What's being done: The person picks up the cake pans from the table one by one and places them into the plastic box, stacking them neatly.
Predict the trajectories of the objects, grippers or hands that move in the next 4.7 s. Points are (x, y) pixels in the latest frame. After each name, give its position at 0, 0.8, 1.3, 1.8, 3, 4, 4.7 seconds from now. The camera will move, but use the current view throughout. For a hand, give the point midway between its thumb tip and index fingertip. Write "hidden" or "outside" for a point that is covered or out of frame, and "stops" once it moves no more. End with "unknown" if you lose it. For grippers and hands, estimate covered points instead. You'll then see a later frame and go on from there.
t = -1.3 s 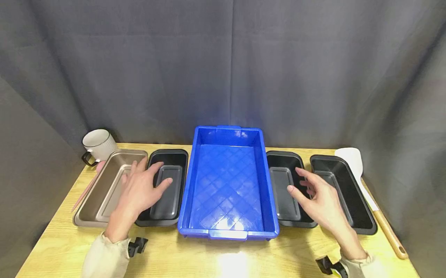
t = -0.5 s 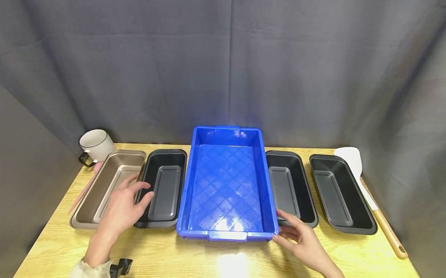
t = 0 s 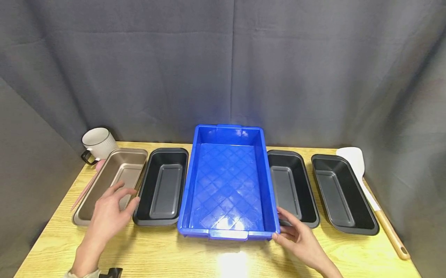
left hand: (143, 193) (114, 199) (97, 200) (99, 202) (101, 199) (101, 200) (101, 196)

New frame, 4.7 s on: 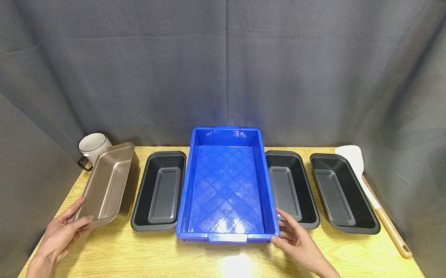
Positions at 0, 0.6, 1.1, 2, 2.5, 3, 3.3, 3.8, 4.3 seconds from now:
gold loaf pan: (107, 185) (119, 167) (144, 154) (217, 171) (226, 172) (229, 177) stops
left hand: (98, 202) (109, 186) (132, 173) (191, 162) (205, 178) (214, 190) (218, 194) (220, 191) (204, 177)

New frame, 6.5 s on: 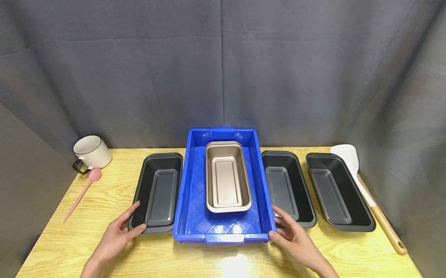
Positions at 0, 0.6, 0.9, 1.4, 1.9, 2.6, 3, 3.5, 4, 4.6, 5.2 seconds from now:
black loaf pan: (157, 192) (157, 192) (158, 192) (157, 191) (154, 188) (149, 174) (157, 163) (186, 154) (212, 160) (222, 172) (225, 174)
left hand: (148, 208) (149, 208) (149, 208) (149, 209) (146, 207) (140, 196) (146, 186) (172, 176) (196, 178) (209, 184) (214, 185)

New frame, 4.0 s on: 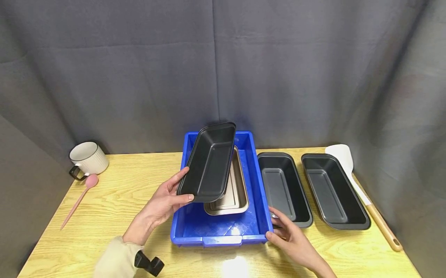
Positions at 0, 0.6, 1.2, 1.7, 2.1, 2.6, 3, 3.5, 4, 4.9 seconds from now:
black loaf pan: (208, 163) (219, 174) (222, 176) stops
left hand: (193, 180) (206, 186) (211, 188) (210, 194) (211, 196) (199, 189) (185, 208) (184, 215) stops
right hand: (266, 215) (266, 215) (266, 215) (266, 216) (266, 216) (267, 215) (271, 214) (296, 206) (307, 207) (301, 203)

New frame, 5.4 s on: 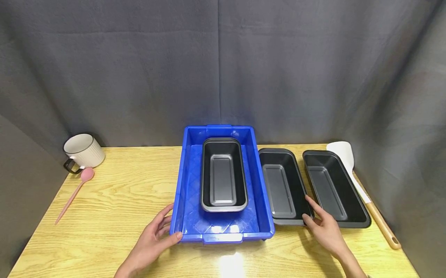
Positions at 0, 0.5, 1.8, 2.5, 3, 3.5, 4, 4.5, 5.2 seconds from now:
black loaf pan: (284, 186) (284, 186) (283, 185) (285, 185) (282, 188) (282, 188) (282, 187) (289, 181) (298, 164)
right hand: (300, 200) (300, 203) (298, 201) (301, 203) (301, 206) (297, 202) (298, 202) (304, 197) (312, 184)

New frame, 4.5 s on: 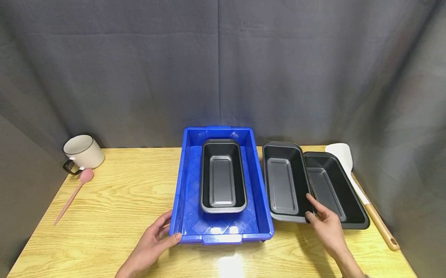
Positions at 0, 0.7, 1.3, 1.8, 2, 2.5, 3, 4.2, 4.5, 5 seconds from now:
black loaf pan: (288, 181) (297, 165) (275, 152) (253, 151) (242, 155) (229, 165) (225, 170) (222, 174) stops
right hand: (303, 198) (311, 185) (294, 172) (274, 169) (265, 171) (251, 178) (245, 179) (243, 186) (244, 188) (284, 183)

